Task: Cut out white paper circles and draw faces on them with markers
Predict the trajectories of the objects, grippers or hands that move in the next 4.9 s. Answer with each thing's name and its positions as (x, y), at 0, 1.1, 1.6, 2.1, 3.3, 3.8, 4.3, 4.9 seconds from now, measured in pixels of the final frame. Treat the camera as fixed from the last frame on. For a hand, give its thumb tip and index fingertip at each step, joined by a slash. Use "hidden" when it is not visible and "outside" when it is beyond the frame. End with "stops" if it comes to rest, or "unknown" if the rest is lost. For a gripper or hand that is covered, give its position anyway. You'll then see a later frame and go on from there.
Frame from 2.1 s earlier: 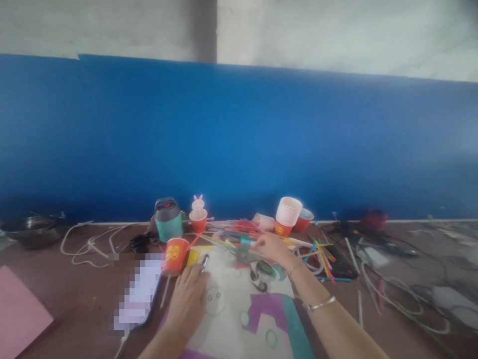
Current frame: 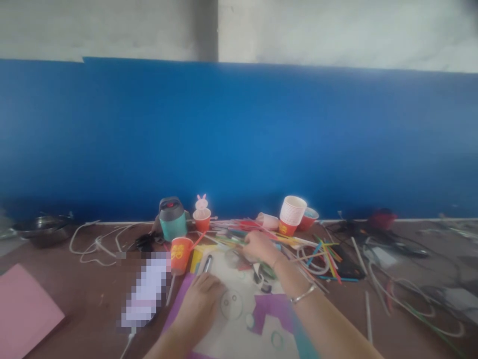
white marker with green end: hidden hidden hidden hidden (232, 275) (242, 276) (254, 281) (253, 284)
left hand: (215, 294)/(226, 295) (205, 291)/(218, 290) (203, 291)/(217, 290) (205, 290)/(217, 291) (218, 290)/(225, 279) (226, 291)/(228, 283) (236, 334)/(242, 328) (234, 332)/(240, 321)
right hand: (243, 249)/(246, 252) (272, 228)/(269, 233) (265, 237)/(259, 237) (286, 239)/(282, 244) (232, 276)/(230, 277) (229, 268)/(234, 282) (236, 276)/(236, 285) (237, 283)/(245, 290)

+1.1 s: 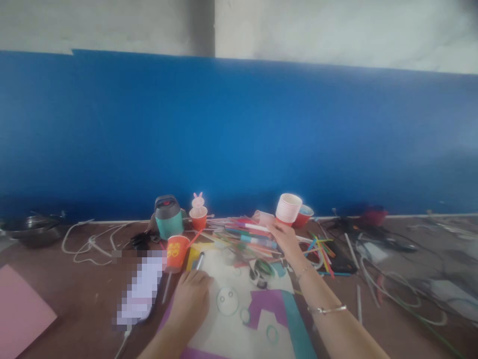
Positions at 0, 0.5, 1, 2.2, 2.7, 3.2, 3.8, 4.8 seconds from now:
white marker with green end: hidden hidden hidden (228, 272) (238, 272) (250, 277) (249, 280) (249, 282)
left hand: (201, 288)/(214, 286) (200, 288)/(214, 287) (202, 287)/(214, 288) (214, 287)/(222, 276) (222, 288)/(224, 280) (232, 329)/(238, 323) (230, 327)/(237, 316) (234, 331)/(238, 316)
right hand: (268, 225)/(265, 230) (261, 234)/(256, 235) (281, 236)/(278, 241) (228, 273)/(226, 274) (225, 265)/(230, 278) (232, 272)/(232, 282) (234, 280)/(241, 286) (234, 282)/(240, 287)

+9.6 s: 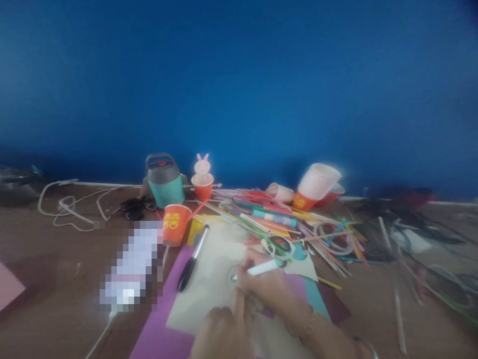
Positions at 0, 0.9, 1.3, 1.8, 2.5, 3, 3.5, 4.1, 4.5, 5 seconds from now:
white marker with green end: (260, 268) (260, 268) (260, 269) (260, 267) (259, 267) (276, 257) (275, 259) (267, 260) stops
right hand: (241, 270)/(249, 274) (242, 268)/(249, 274) (243, 270)/(249, 274) (242, 269)/(248, 274) (240, 269)/(248, 274) (250, 249)/(262, 262) (249, 252)/(259, 262) (248, 259)/(256, 266) stops

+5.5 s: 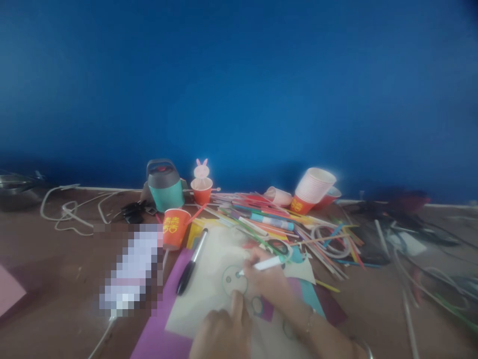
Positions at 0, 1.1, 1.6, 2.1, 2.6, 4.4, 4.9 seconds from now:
white marker with green end: (264, 264) (263, 270) (257, 270) (257, 271) (257, 270) (272, 257) (272, 258)
right hand: (246, 262)/(253, 269) (241, 267)/(250, 274) (240, 269)/(247, 275) (238, 269)/(247, 276) (241, 269)/(248, 275) (247, 247)/(258, 262) (248, 254)/(257, 262)

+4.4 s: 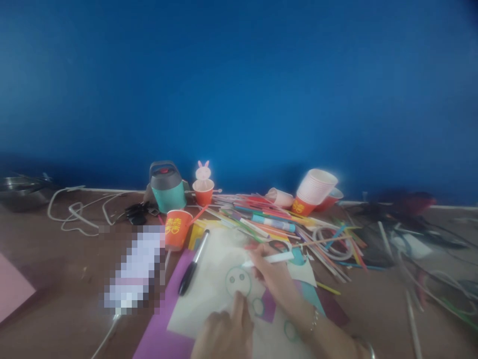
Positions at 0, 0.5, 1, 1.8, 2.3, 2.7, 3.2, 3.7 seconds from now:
white marker with green end: (273, 258) (273, 260) (272, 258) (273, 287) (272, 287) (269, 294) (262, 284) (255, 296)
left hand: (240, 322)/(244, 304) (239, 321)/(244, 301) (238, 315)/(244, 303) (233, 301)/(238, 266) (236, 300)/(238, 266) (238, 310)/(239, 270) (243, 295)/(252, 293) (244, 304)/(247, 306)
right hand: (248, 248)/(259, 264) (249, 255)/(258, 263) (249, 252)/(258, 264) (243, 278)/(256, 290) (242, 279)/(253, 292) (239, 282)/(250, 308) (265, 262)/(260, 275) (266, 269)/(258, 290)

